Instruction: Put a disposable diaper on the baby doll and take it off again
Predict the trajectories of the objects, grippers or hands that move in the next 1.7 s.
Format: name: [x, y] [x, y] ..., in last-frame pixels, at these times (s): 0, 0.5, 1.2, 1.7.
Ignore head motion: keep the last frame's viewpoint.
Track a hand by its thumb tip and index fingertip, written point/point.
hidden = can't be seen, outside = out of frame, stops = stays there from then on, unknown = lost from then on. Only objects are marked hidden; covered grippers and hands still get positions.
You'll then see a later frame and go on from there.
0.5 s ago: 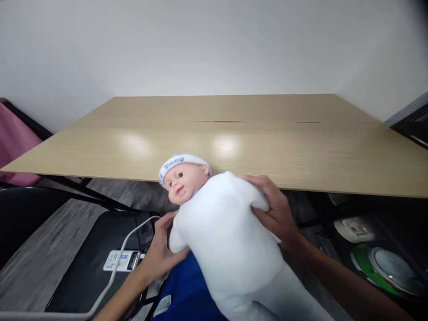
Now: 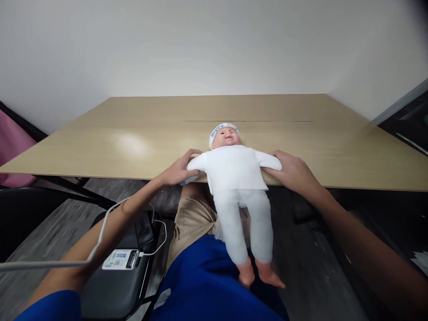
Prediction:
baby doll in white outfit: [235, 174] [234, 162] [228, 139] [225, 118]
left hand: [201, 173]/[203, 155] [204, 163]/[195, 157] [202, 140]/[194, 135] [201, 119]/[194, 114]
right hand: [263, 165]/[267, 163] [260, 160]/[267, 160] [254, 141]/[256, 137] [247, 121]/[251, 117]

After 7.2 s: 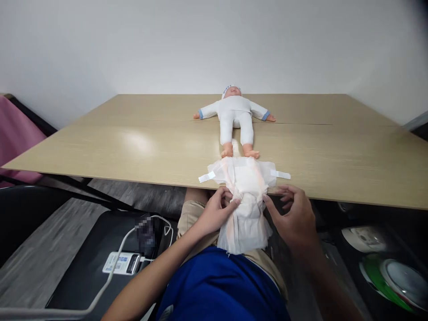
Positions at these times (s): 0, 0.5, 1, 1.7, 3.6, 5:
white disposable diaper: [245, 201] [244, 192] [244, 192] [244, 191] [234, 135] [234, 130]
left hand: [242, 200]/[234, 199] [231, 185]/[224, 191] [217, 147]/[225, 133] [234, 148]/[250, 143] [221, 138]/[233, 131] [223, 135]/[222, 136]
right hand: [263, 196]/[275, 188] [234, 185]/[229, 169] unknown

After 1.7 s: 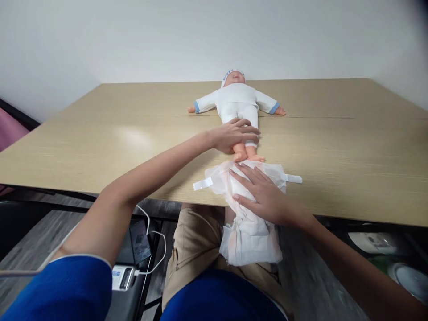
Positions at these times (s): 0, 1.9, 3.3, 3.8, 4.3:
white disposable diaper: [249, 207] [237, 137] [237, 129] [233, 104] [232, 117]
left hand: [236, 152]/[256, 145] [221, 142]/[236, 132] [224, 136]/[223, 136] [226, 82]/[223, 88] [225, 95]/[221, 102]
right hand: [234, 197]/[228, 173] [263, 137]/[252, 130] [254, 134]/[248, 135] [245, 82]/[244, 93] [249, 101]/[251, 113]

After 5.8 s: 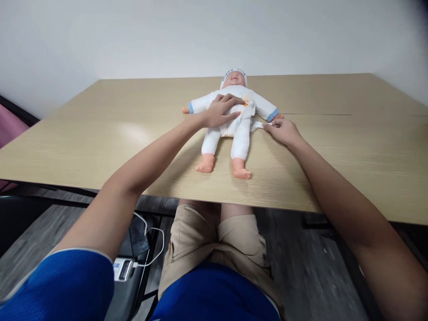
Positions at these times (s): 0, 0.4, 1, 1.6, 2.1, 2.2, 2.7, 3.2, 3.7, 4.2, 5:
white disposable diaper: [235, 120] [234, 118] [231, 121] [230, 120] [226, 116] [225, 117] [223, 120] [226, 120] [225, 112] [228, 118] [226, 119]
left hand: [240, 115]/[246, 104] [246, 104]/[245, 104] [245, 114]/[242, 98] [243, 116]/[240, 99] [216, 102]/[215, 94] [207, 108]/[204, 106] [200, 101]/[192, 110] [217, 91]/[214, 103] [220, 117]/[217, 124] [223, 132]/[213, 134] [221, 130]/[210, 122]

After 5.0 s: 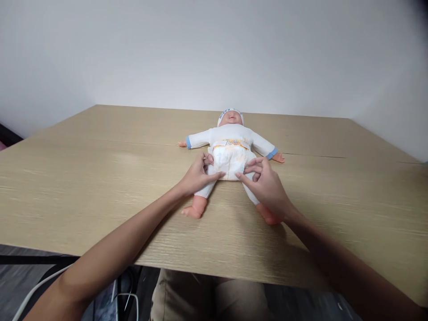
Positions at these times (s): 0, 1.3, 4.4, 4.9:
baby doll in white outfit: [231, 143] [230, 145] outside outside
white disposable diaper: [229, 160] outside stops
left hand: [225, 174]/[213, 164] [206, 149]/[199, 139] unknown
right hand: [236, 174]/[246, 169] [254, 151]/[260, 143] outside outside

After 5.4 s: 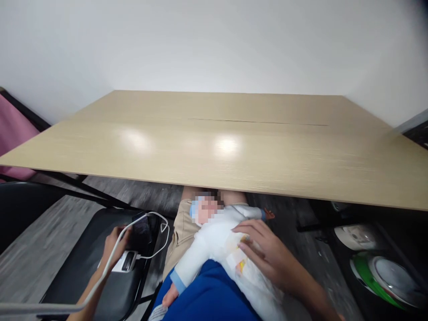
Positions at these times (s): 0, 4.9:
baby doll in white outfit: [226, 241] [218, 236]
left hand: [138, 226]/[134, 235] [275, 300]/[280, 271]
right hand: [241, 245]/[233, 235] [270, 205]/[271, 197]

